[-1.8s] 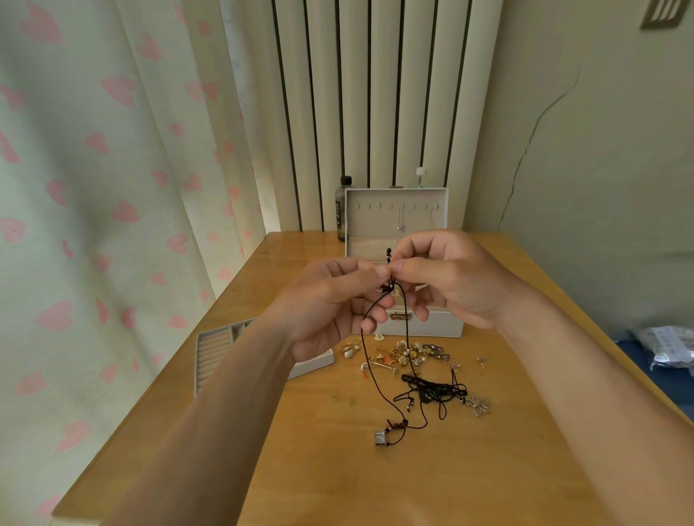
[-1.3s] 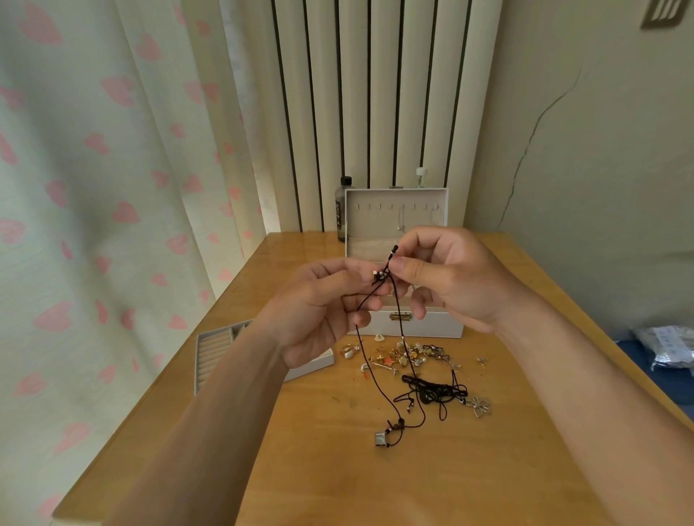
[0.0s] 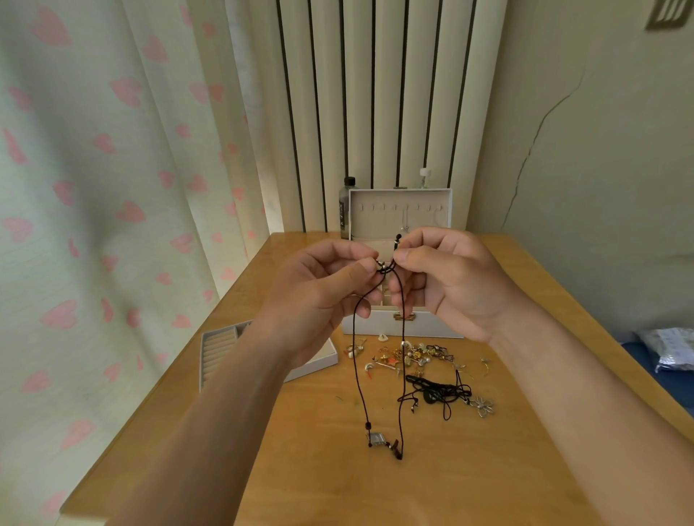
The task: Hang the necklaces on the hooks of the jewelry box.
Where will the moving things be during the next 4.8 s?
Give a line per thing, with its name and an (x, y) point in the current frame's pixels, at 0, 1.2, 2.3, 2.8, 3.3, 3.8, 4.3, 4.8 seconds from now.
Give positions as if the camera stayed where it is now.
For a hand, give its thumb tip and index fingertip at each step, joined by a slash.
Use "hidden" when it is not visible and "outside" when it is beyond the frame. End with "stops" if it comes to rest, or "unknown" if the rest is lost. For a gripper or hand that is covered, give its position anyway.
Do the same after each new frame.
black cord necklace with camera pendant: (381, 352) (381, 362) (374, 367) (387, 321) (378, 311) (386, 311) (385, 308) (405, 316)
left hand: (374, 267)/(375, 261) (383, 281)/(382, 271) (390, 280)/(400, 289) (391, 254)/(388, 245) (387, 255)/(396, 250) (391, 260)/(403, 252) (395, 272)/(398, 279) (390, 292)/(399, 291)
right hand: (389, 257)/(393, 261) (386, 257)/(384, 261) (401, 274)/(400, 280) (400, 251)/(403, 263) (413, 244)/(406, 246) (418, 232)/(419, 242) (425, 226)/(422, 236) (426, 220)/(422, 227)

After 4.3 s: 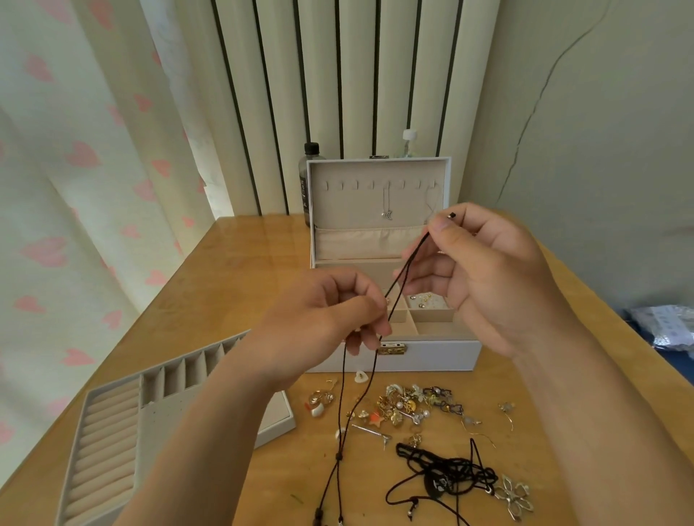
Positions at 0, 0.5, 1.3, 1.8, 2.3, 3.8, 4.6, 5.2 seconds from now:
black cord necklace with camera pendant: (363, 369) (400, 389) (458, 337) (475, 376) (507, 381) (404, 463) (466, 392) (475, 412)
left hand: (379, 305)/(383, 314) (371, 334)/(386, 331) (456, 390)/(484, 411) outside (447, 451)/(474, 441) (428, 411)/(468, 433) (468, 379)/(483, 365) (505, 350)/(479, 348)
right hand: (427, 224)/(423, 241) (431, 215)/(425, 228) outside outside outside (447, 453)/(417, 411) (498, 301)/(498, 317) (497, 322)/(502, 344)

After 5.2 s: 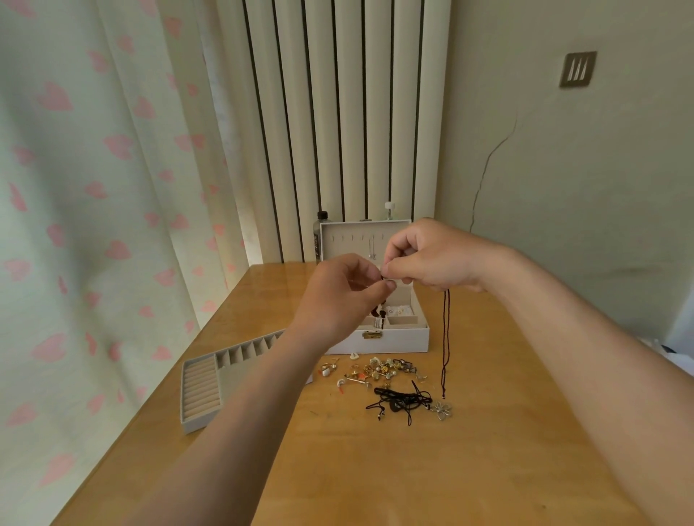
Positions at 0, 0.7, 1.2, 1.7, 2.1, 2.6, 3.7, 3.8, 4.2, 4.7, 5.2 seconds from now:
black cord necklace with camera pendant: (381, 304) (379, 308) (382, 314) (381, 317) (380, 318) (383, 305) (369, 303) (370, 304) (371, 296) (366, 280) (358, 252)
left hand: (389, 282)/(382, 284) (368, 286)/(372, 292) (379, 300)/(381, 293) (382, 295)/(384, 292) (384, 289)/(385, 296) (376, 270)/(387, 272) (370, 265)/(372, 255) (367, 260)/(367, 264) (364, 248)/(368, 248) (361, 235)/(367, 236) (355, 225)/(358, 224)
right hand: (384, 271)/(387, 279) (385, 271)/(387, 276) (382, 273)/(384, 277) (379, 274)/(387, 279) (383, 272)/(392, 281) (401, 262)/(393, 262) (372, 251)/(376, 263) (373, 251)/(376, 262) (379, 247)/(383, 251) (367, 243)/(370, 240) (364, 219)/(364, 222)

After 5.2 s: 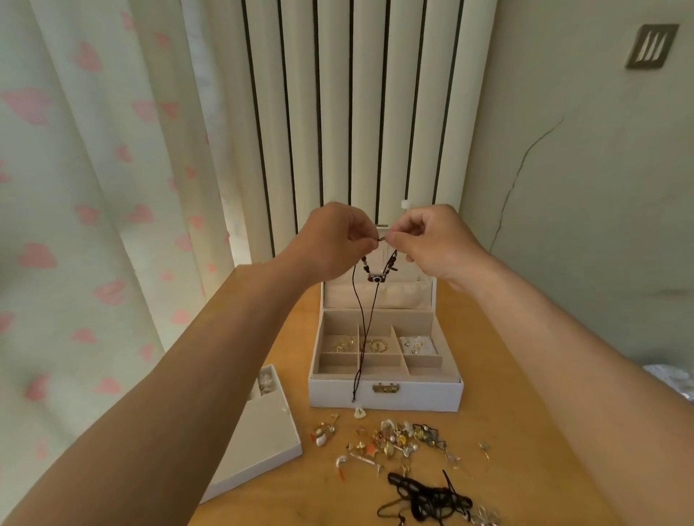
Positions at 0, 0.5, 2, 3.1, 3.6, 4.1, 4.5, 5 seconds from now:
black cord necklace with camera pendant: (375, 280) (360, 294) (398, 276) (399, 281) (400, 284) (395, 276) (389, 274) (391, 269)
left hand: (373, 240)/(376, 239) (357, 262)/(359, 264) (391, 244)/(389, 247) (386, 264)/(387, 267) (379, 302)/(382, 299) (376, 301)/(374, 298) (374, 301)/(374, 300) (373, 292)/(376, 285)
right hand: (385, 233)/(387, 238) (375, 268)/(373, 272) (413, 247)/(411, 254) (430, 269)/(427, 263) (392, 338)/(408, 331) (408, 288)/(408, 283) (392, 267)/(389, 266) (394, 285)/(387, 289)

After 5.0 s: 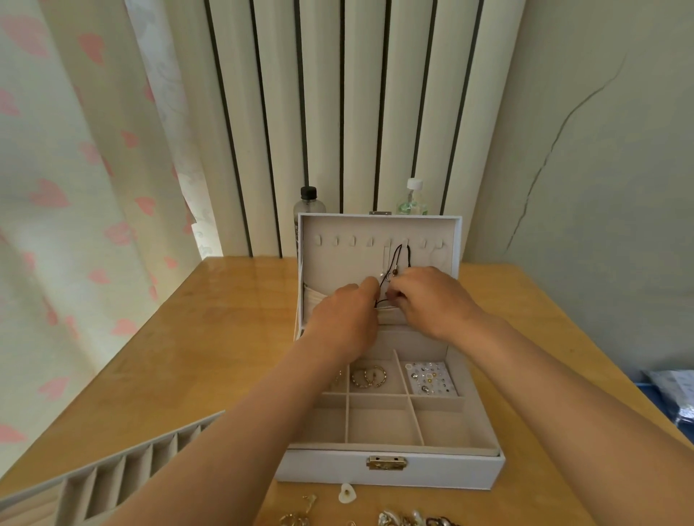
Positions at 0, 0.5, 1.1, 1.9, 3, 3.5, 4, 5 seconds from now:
left hand: (370, 304)/(374, 293) (382, 304)/(378, 305) (382, 305)/(381, 303) (387, 308)/(384, 306) (377, 345)/(384, 351) outside outside outside
right hand: (399, 295)/(389, 299) (405, 309)/(400, 307) (425, 306)/(416, 310) (416, 300)/(406, 297) (471, 337)/(455, 350) outside outside outside

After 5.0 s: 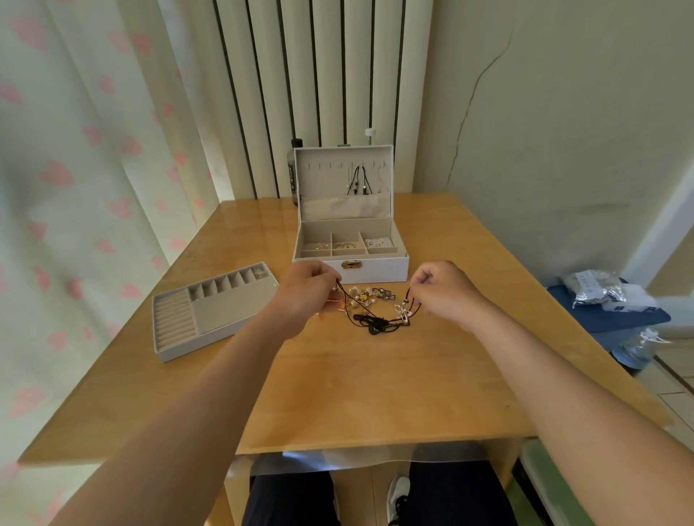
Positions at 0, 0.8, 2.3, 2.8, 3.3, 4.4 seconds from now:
black cord necklace with silver flower pendant: (402, 310) (402, 303) (360, 229) (343, 238) (335, 231) (333, 227)
left hand: (328, 279)/(338, 281) (339, 302)/(338, 305) (346, 227)/(348, 225) (342, 225)/(344, 226) (327, 220)/(331, 219) (331, 211)/(340, 215)
right hand: (419, 288)/(412, 293) (404, 281)/(403, 289) (343, 212)/(343, 219) (344, 204)/(351, 215) (350, 213)/(354, 221) (339, 217)/(339, 221)

